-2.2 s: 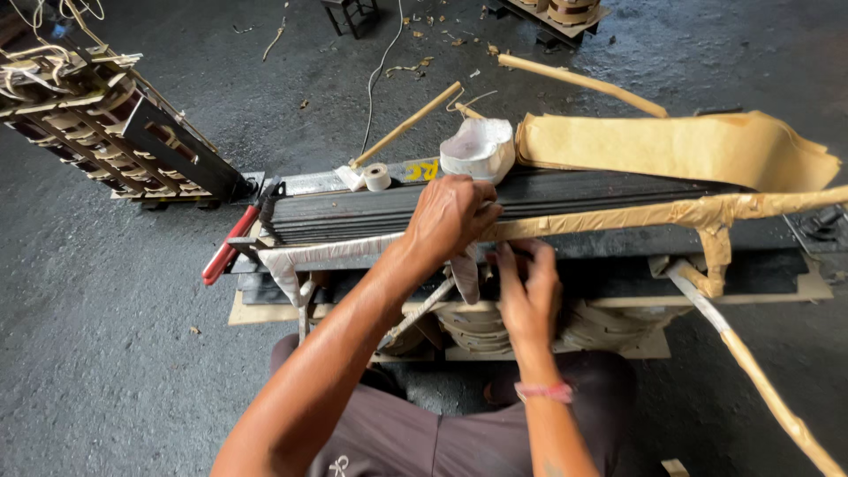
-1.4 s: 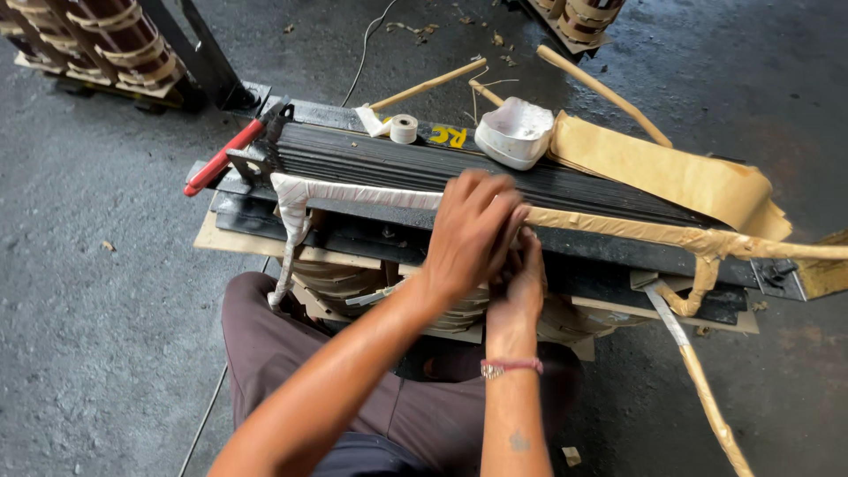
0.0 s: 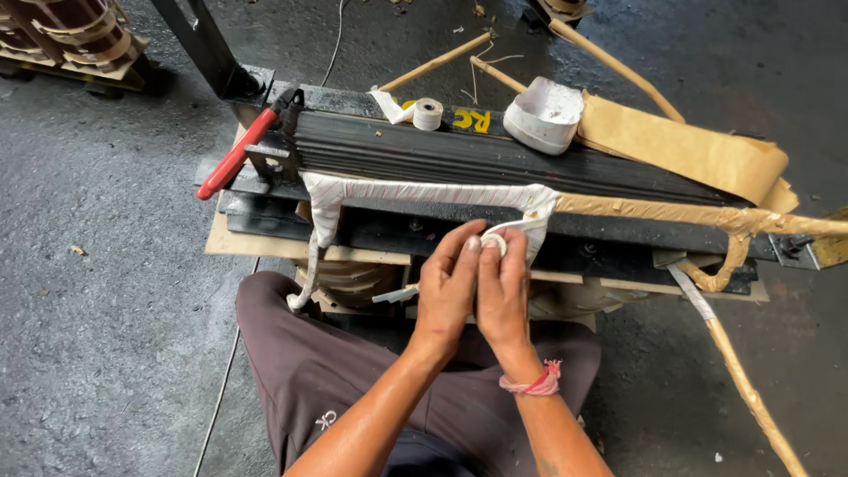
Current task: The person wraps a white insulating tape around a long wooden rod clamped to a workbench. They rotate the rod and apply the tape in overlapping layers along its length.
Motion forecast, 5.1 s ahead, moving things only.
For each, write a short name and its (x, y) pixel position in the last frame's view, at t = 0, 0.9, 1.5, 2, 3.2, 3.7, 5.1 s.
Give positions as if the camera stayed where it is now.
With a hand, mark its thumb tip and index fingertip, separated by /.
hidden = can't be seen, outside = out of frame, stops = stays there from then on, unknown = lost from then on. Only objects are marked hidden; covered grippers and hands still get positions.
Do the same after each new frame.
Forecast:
small roll of white insulating tape: (493, 244) (533, 234) (558, 228) (568, 186) hidden hidden hidden
left hand: (474, 246)/(488, 233) (502, 203)/(508, 184) (516, 212)/(524, 222) (509, 208)/(512, 177) (522, 225)/(522, 207) (563, 219)/(563, 202) (575, 179)/(543, 190)
right hand: (490, 244)/(490, 237) (553, 243)/(557, 233) (552, 239)/(564, 218) (550, 188)/(568, 174) (563, 209)/(574, 215) (576, 220)/(540, 189) (543, 213)/(572, 217)

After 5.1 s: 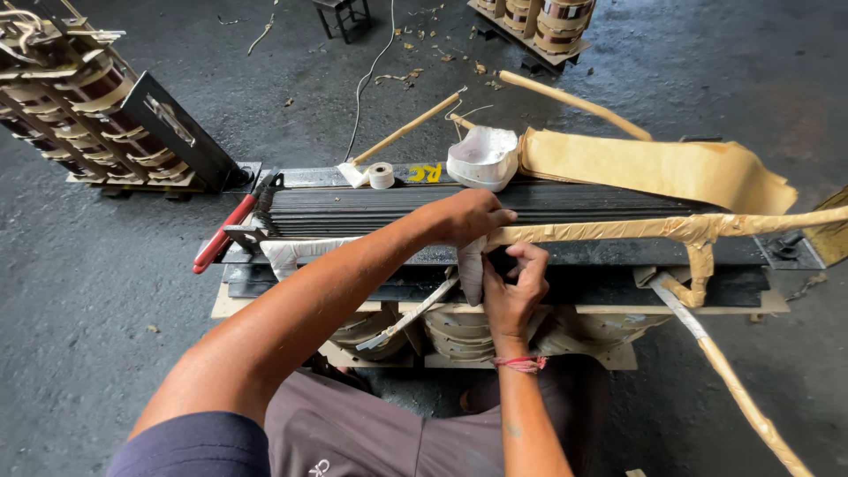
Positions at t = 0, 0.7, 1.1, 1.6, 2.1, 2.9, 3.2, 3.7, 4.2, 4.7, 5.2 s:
small roll of white insulating tape: hidden hidden hidden (505, 256) hidden hidden (509, 248) (508, 238) (508, 228) (519, 260) (521, 255)
left hand: (511, 217)/(490, 232) (504, 271)/(519, 236) (508, 207)/(491, 216) (487, 224)/(492, 214) (521, 279)/(529, 248) (512, 224)/(509, 222) (518, 214)/(506, 219) (524, 242)/(523, 233) (516, 212)/(507, 221) (518, 280)/(494, 251) (542, 240)/(533, 267)
right hand: (484, 256)/(511, 255) (508, 257)/(527, 266) (486, 257)/(506, 267) (494, 263)/(515, 253) (518, 269)/(540, 276) (490, 245)/(516, 259) (494, 247)/(516, 261) (511, 248)/(538, 260) (500, 242)/(525, 262) (510, 285)/(537, 300) (528, 269)/(550, 296)

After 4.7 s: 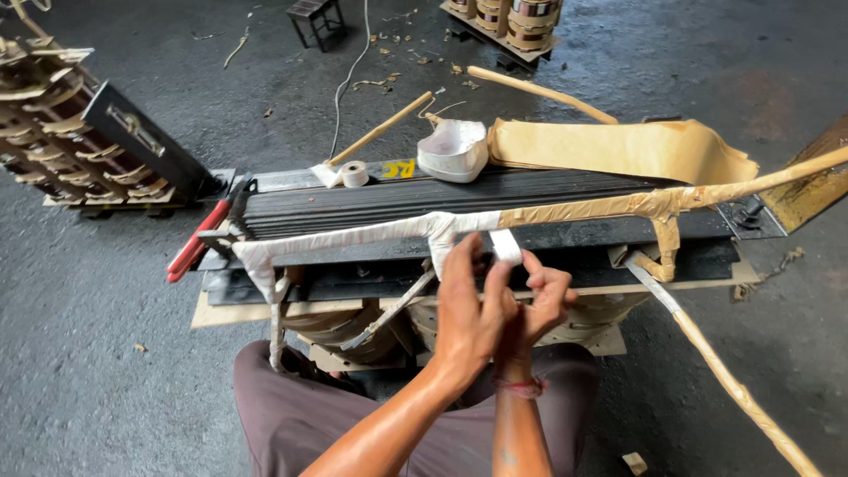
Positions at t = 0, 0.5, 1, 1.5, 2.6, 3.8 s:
small roll of white insulating tape: (505, 248) (508, 244) (513, 215) hidden hidden (546, 231)
left hand: (501, 266)/(478, 239) (526, 227)/(521, 255) (519, 227)/(509, 215) (525, 205)/(500, 225) (533, 206)/(533, 215) (549, 245)/(544, 216)
right hand: (500, 274)/(527, 288) (516, 257)/(539, 283) (502, 228)/(528, 250) (500, 230)/(533, 250) (508, 231)/(543, 248) (552, 246)/(577, 268)

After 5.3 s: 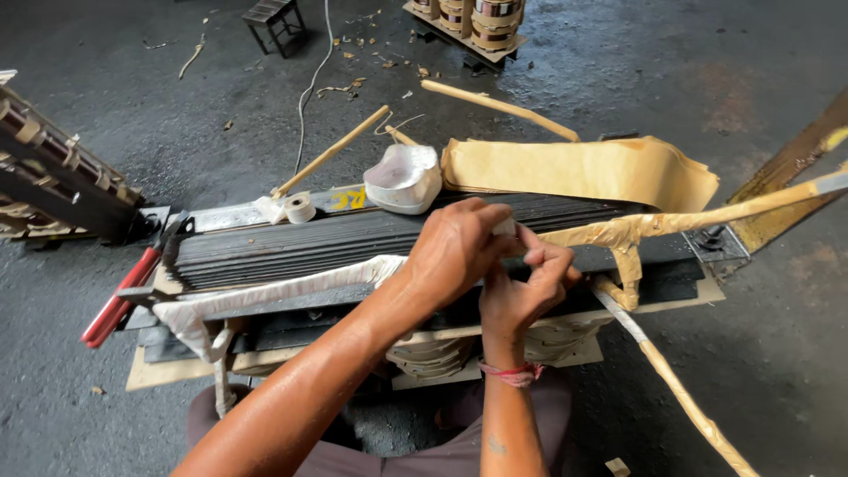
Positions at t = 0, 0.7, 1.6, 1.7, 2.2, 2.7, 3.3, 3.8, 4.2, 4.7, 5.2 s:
small roll of white insulating tape: (504, 227) (502, 275) (516, 228) (519, 224) (518, 256) (528, 222) (532, 272) (539, 254) (520, 213) (539, 237) (545, 220)
left hand: (514, 240)/(507, 225) (496, 293)/(478, 279) (527, 246)/(515, 238) (530, 225)/(519, 225) (515, 219)/(497, 235) (541, 236)/(525, 229) (532, 285)/(515, 271) (566, 244)/(533, 279) (531, 225)/(523, 215) (544, 201)/(524, 217) (560, 230)/(549, 221)
right hand: (497, 252)/(526, 264) (496, 295)/(533, 311) (511, 238)/(539, 264) (504, 252)/(542, 262) (504, 264)/(540, 287) (519, 252)/(563, 267) (525, 289)/(562, 307) (545, 265)/(578, 293) (508, 236)/(541, 249) (526, 246)/(565, 265) (541, 234)/(576, 246)

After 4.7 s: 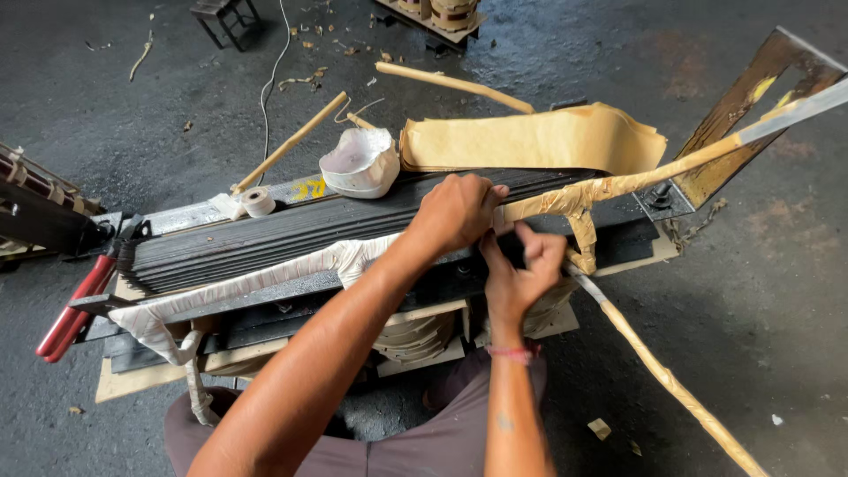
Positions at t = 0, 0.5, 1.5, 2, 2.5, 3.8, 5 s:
small roll of white insulating tape: (501, 224) (503, 206) (524, 245) (529, 227) (524, 196) hidden (525, 236)
left hand: (502, 188)/(485, 205) (518, 214)/(507, 206) (536, 249)/(505, 239) (548, 238)/(503, 256) (522, 203)/(519, 205) (532, 200)/(511, 217) (551, 222)/(538, 257)
right hand: (489, 234)/(527, 249) (502, 221)/(534, 229) (519, 257)/(561, 278) (531, 242)/(565, 261) (510, 238)/(550, 254) (508, 238)/(548, 253) (540, 245)/(567, 272)

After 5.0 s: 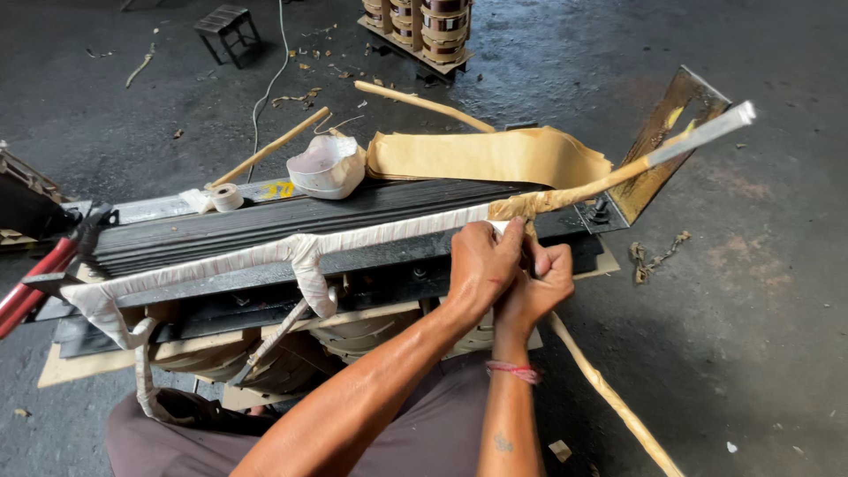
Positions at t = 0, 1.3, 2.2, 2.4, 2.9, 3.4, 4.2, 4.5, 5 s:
small roll of white insulating tape: (501, 231) (504, 202) (524, 189) (529, 186) (522, 210) (516, 233) hidden hidden hidden
left hand: (526, 217)/(512, 252) (509, 181)/(495, 201) (533, 232)/(563, 197) (534, 191)/(526, 183) (525, 185)/(504, 216) (531, 181)/(516, 190) (547, 188)/(541, 168) (552, 175)/(537, 166) (561, 180)/(548, 179)
right hand: (515, 240)/(540, 269) (487, 221)/(512, 235) (553, 205)/(564, 242) (539, 222)/(556, 249) (502, 228)/(521, 241) (517, 234)/(541, 265) (584, 224)/(600, 242) (572, 188)/(571, 182) (566, 185)/(543, 200)

